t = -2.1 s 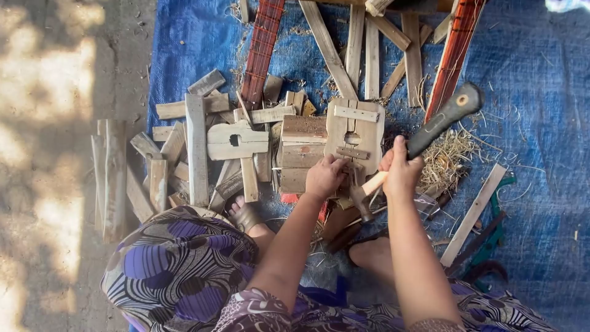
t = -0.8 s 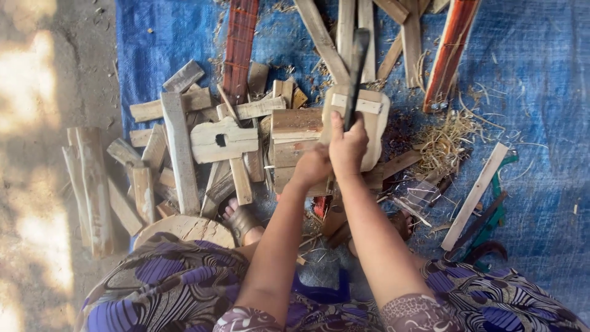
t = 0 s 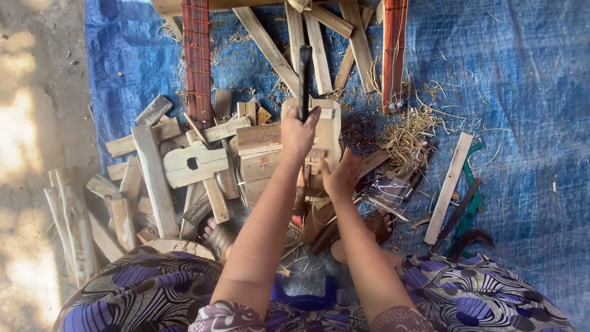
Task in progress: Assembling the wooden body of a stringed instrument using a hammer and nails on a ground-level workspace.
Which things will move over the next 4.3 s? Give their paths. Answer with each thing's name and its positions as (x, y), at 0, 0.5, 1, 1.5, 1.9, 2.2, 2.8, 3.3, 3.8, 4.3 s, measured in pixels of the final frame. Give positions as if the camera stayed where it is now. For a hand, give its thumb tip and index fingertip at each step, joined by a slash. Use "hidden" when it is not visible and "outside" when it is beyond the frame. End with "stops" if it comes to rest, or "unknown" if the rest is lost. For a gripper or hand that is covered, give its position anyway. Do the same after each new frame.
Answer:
claw hammer with black grip: (302, 129) (296, 128) (277, 130) (314, 127) (329, 129) (325, 131) (278, 130) (330, 129) (302, 125) (287, 125)
left hand: (322, 111)/(313, 123) (314, 117)/(307, 124) (293, 123)/(289, 126) (330, 133)/(323, 138) (340, 133)/(333, 135) (336, 133)/(331, 132) (292, 118)/(287, 124) (340, 125)/(332, 127) (317, 116)/(309, 121) (300, 112)/(292, 121)

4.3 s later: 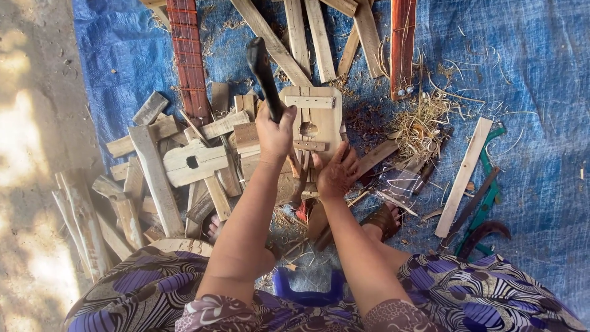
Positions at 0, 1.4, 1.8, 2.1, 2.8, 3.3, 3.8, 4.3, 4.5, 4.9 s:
claw hammer with black grip: (280, 124) (330, 128) (269, 118) (307, 106) (328, 129) (356, 224) (392, 193) (369, 208) stops
left hand: (294, 109)/(286, 118) (338, 124)/(329, 127) (273, 99)/(272, 103) (319, 100)/(315, 104) (335, 139)/(329, 134) (366, 240)/(356, 238) (343, 200)/(341, 197) (326, 184)/(319, 168) (307, 157)/(303, 132) (306, 164)/(301, 135)
right hand: (313, 156)/(346, 142) (323, 154)/(347, 142) (312, 151)/(346, 137) (315, 152)/(347, 136) (332, 143)/(352, 134) (328, 215)/(338, 210) (380, 172)/(385, 168) (356, 182)/(360, 179) (359, 183)/(362, 178) (358, 185)/(364, 170)

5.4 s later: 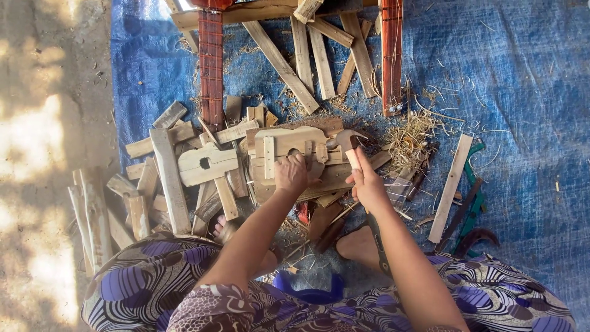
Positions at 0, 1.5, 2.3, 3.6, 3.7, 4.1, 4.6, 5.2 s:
claw hammer with black grip: (367, 196) (361, 194) (372, 181) (360, 194) (366, 185) (368, 184) (410, 161) (331, 134)
left hand: (318, 182)/(298, 162) (317, 185)/(305, 147) (316, 184)/(304, 146) (315, 182)/(309, 146) (317, 179)/(307, 146) (319, 188)/(317, 144) (319, 189)/(322, 146) (320, 190)/(325, 149)
right hand: (356, 171)/(360, 151) (345, 177)/(345, 155) (360, 154)/(368, 129) (342, 171)/(339, 147) (349, 162)/(348, 138) (357, 172)/(368, 144) (377, 166)/(378, 160) (313, 135)/(322, 134)

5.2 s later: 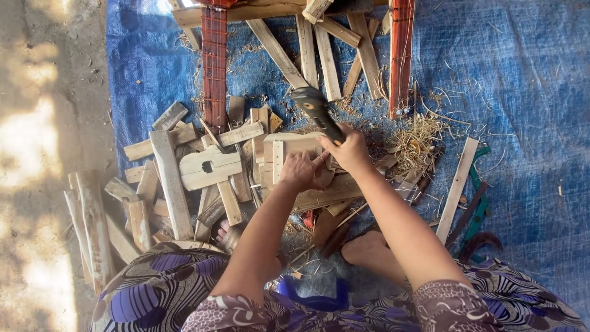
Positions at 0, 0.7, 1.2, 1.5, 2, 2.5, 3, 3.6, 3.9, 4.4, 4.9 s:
claw hammer with black grip: (336, 136) (317, 145) (314, 172) (310, 196) (325, 210) (322, 215) (332, 216) (353, 227) (376, 220) (369, 208) (365, 216)
left hand: (323, 191)/(328, 150) (346, 173)/(344, 164) (326, 133)/(318, 125) (340, 160)/(318, 147) (335, 160)/(317, 147) (335, 158)/(318, 146) (337, 155)/(315, 143) (335, 149)/(317, 139) (333, 153)/(318, 141) stops
right hand: (319, 138)/(328, 136) (293, 150)/(306, 143) (287, 172)/(302, 168) (291, 192)/(303, 192) (301, 211)/(310, 217) (299, 213)/(307, 221) (328, 212)/(332, 188) (356, 207)/(359, 206) (366, 199)/(367, 189) (355, 195)/(362, 188) (347, 197)/(354, 195)

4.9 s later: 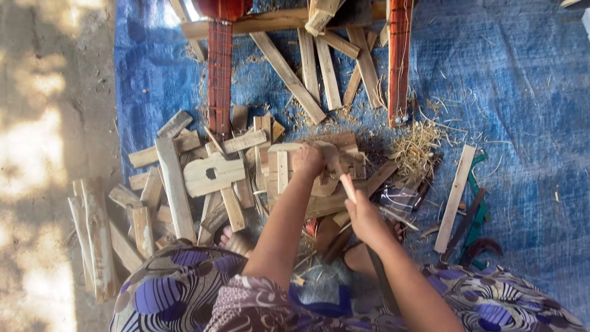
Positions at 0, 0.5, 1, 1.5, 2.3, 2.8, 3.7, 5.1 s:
claw hammer with black grip: (363, 221) (371, 219) (383, 220) (372, 227) (392, 271) (390, 273) (371, 261) (352, 239)
left hand: (327, 162)/(315, 153) (331, 162)/(315, 152) (333, 163)/(314, 151) (329, 163)/(313, 153) (321, 157)/(317, 153) (314, 157)/(317, 154) (318, 153)/(315, 159) (323, 164)/(320, 160)
right hand: (345, 204)/(352, 202) (353, 201)/(362, 202) (362, 199)/(369, 198) (356, 208)/(362, 208) (387, 263)/(376, 252) (382, 264)/(375, 252) (360, 244)/(355, 235) (338, 223)/(342, 218)

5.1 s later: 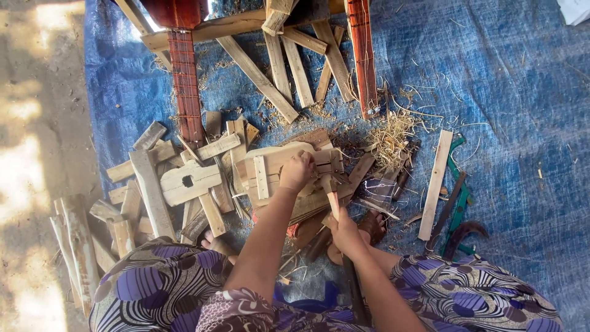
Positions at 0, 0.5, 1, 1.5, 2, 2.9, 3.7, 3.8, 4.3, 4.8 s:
claw hammer with black grip: (344, 235) (343, 238) (345, 233) (352, 230) (345, 218) (347, 215) (349, 213) (350, 213) (349, 216) (351, 223)
right hand: (329, 220)/(334, 216) (331, 224)/(332, 220) (334, 219)/(339, 220) (337, 215)/(344, 210) (331, 199)/(337, 196) (332, 196)/(340, 194) (331, 195)/(339, 191) (336, 194)/(343, 190) (336, 199)/(340, 191) (340, 204)/(344, 201)

